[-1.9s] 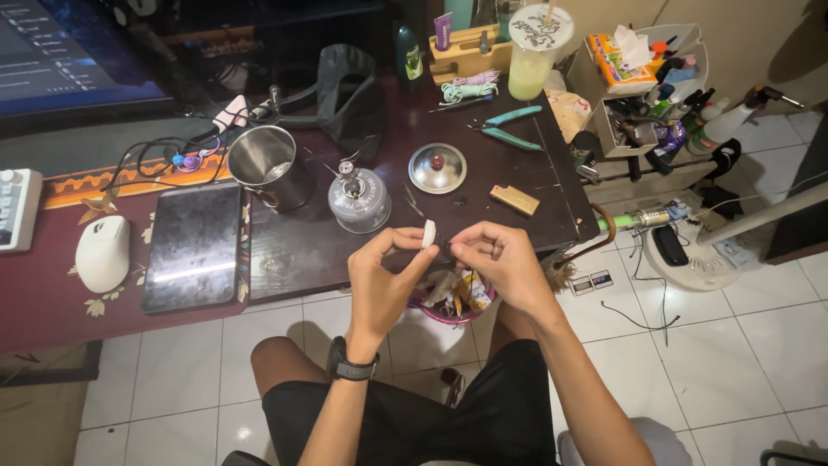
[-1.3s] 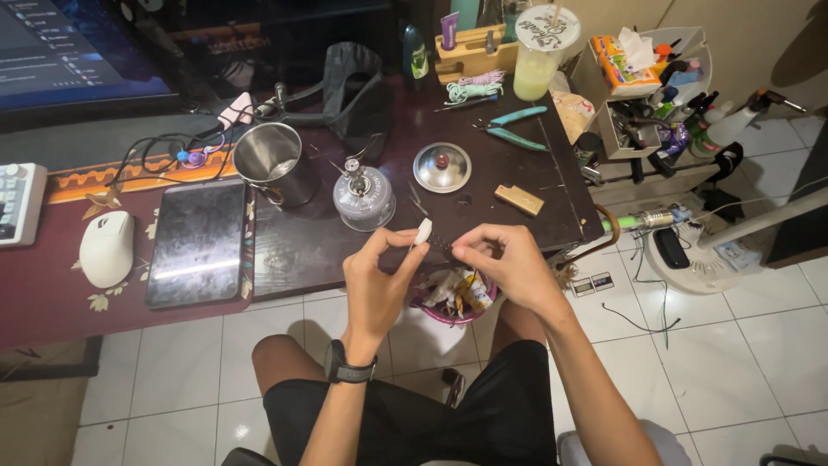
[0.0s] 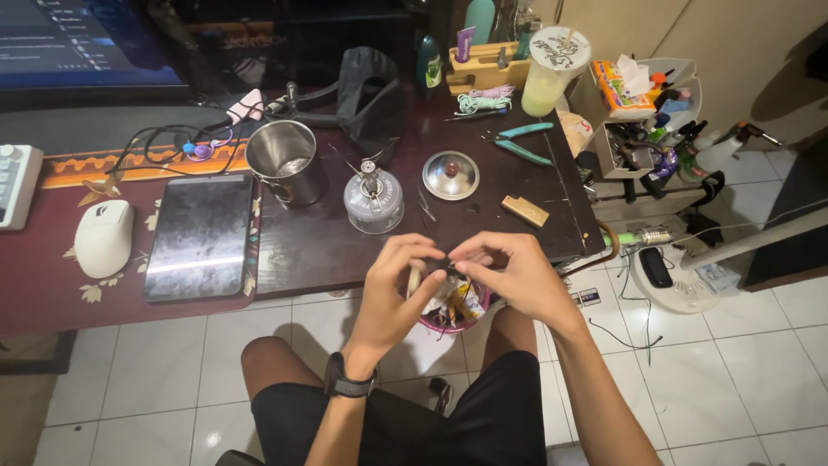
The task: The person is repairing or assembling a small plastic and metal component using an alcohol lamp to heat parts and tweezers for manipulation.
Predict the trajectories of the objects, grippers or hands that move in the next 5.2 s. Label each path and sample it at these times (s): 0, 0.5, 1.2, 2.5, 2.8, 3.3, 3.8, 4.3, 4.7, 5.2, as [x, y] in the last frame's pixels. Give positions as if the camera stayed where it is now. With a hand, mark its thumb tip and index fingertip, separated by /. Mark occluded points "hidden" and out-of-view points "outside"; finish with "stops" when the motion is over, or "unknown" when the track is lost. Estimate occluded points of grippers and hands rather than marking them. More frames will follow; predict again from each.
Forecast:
small white round plastic piece with black cord: [415, 278] [416, 278] [410, 277] [413, 275] [404, 276] [400, 276] [415, 292] [419, 311] [414, 305] [399, 297]
teal-handled cutting pliers: [521, 141] [521, 141] [515, 144] [498, 250] [495, 254] [470, 302] [493, 278] [471, 305] [470, 306] [485, 294]
left hand: [442, 274]/[436, 258] [442, 271]/[438, 266] [436, 267]/[431, 264] [431, 270]/[436, 262] [423, 268]/[428, 262] [418, 268]/[424, 261] [439, 310]/[432, 270] [438, 332]/[429, 296] [427, 317]/[420, 305] [425, 302]/[424, 274]
right hand: [460, 266]/[455, 257] [465, 267]/[465, 256] [527, 164]/[534, 144] [457, 256]/[463, 244] [462, 257]/[466, 247] [449, 312]/[453, 300] [465, 275]/[473, 272] [454, 292]/[432, 291] [453, 299]/[434, 295] [463, 284]/[449, 281]

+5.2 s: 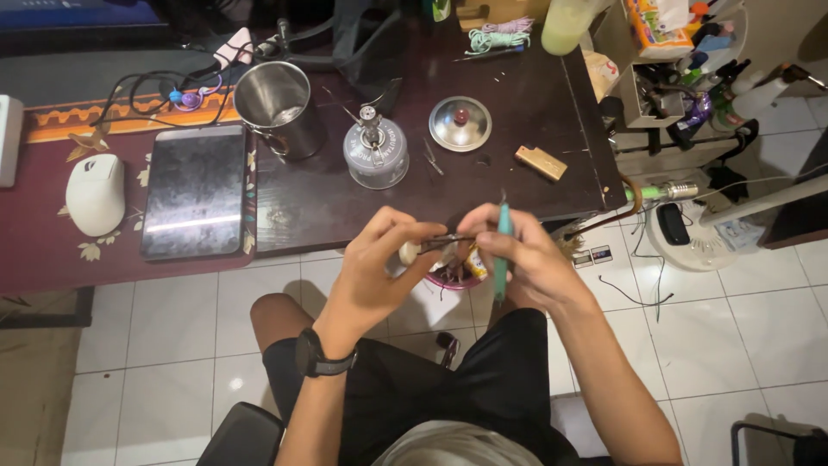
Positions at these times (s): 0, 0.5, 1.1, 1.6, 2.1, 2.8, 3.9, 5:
small white round plastic piece with black cord: [410, 252] [396, 236] [395, 240] [403, 241] [406, 242] [414, 241] [418, 239] [422, 244]
teal-handled cutting pliers: [502, 249] [517, 239] [449, 264] [447, 265] [450, 263] [454, 261] stops
left hand: [438, 257]/[438, 228] [420, 232]/[419, 215] [413, 230]/[409, 216] [422, 234]/[415, 222] [423, 233]/[418, 223] [421, 227]/[415, 221] [425, 228]/[418, 223] [432, 229]/[422, 230]
right hand: [479, 239]/[464, 236] [489, 240]/[481, 219] [437, 264]/[425, 276] [441, 255]/[426, 277] [441, 254]/[434, 278] [441, 253]/[435, 279] [447, 252]/[448, 282] [449, 251]/[452, 289]

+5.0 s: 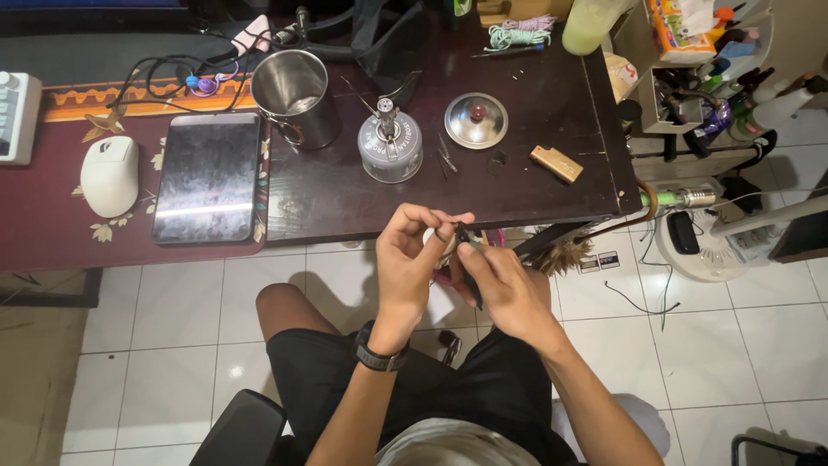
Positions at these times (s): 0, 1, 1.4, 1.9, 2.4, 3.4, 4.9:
small white round plastic piece with black cord: [435, 239] [434, 248] [432, 255] [431, 258] [428, 265] [424, 269] [420, 216]
teal-handled cutting pliers: [470, 254] [468, 271] [470, 278] [469, 269] [465, 271] [464, 277] hidden
left hand: [445, 225]/[435, 225] [450, 238]/[436, 232] [448, 248]/[434, 238] [452, 252]/[432, 239] [449, 259]/[431, 245] [445, 261]/[427, 247] [436, 207]/[428, 198]
right hand: [461, 247]/[462, 286] [473, 249]/[462, 297] [472, 256]/[468, 302] [468, 262]/[473, 305] [471, 269]/[479, 315] [469, 275]/[486, 321] outside

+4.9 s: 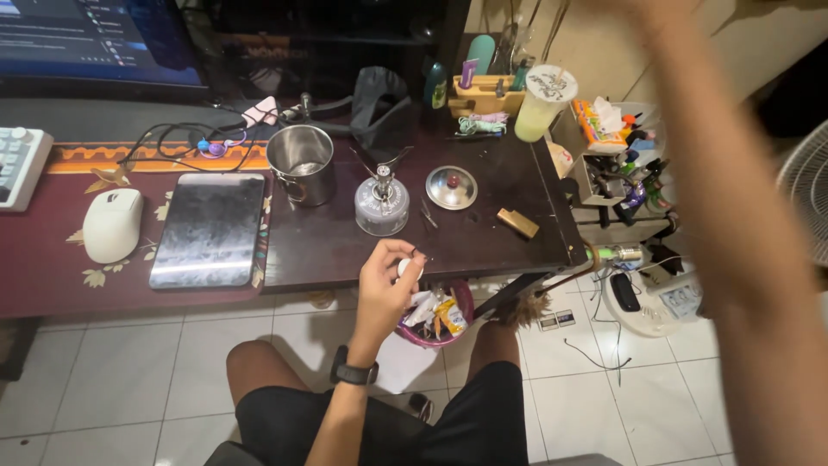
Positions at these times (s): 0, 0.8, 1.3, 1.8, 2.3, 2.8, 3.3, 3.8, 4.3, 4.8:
small white round plastic piece with black cord: [408, 268] [408, 254] [416, 266] [415, 267] [447, 268] [429, 276] [425, 280] [424, 282] [428, 284] [449, 286]
left hand: [422, 260]/[414, 253] [418, 245]/[413, 237] [431, 277]/[418, 236] [425, 275]/[418, 239] [447, 290]/[428, 257] [423, 287]/[414, 275] [423, 290]/[423, 291] [419, 289]/[426, 282] [426, 284]/[427, 266] [432, 284]/[431, 273]
right hand: [477, 84]/[466, 53] [463, 212]/[464, 196] [444, 271]/[449, 263] [468, 284]/[479, 275] [430, 283]/[437, 265] [430, 288]/[435, 260] [427, 292]/[429, 271] [426, 294]/[429, 269] [429, 296]/[433, 269] [442, 281]/[446, 279]

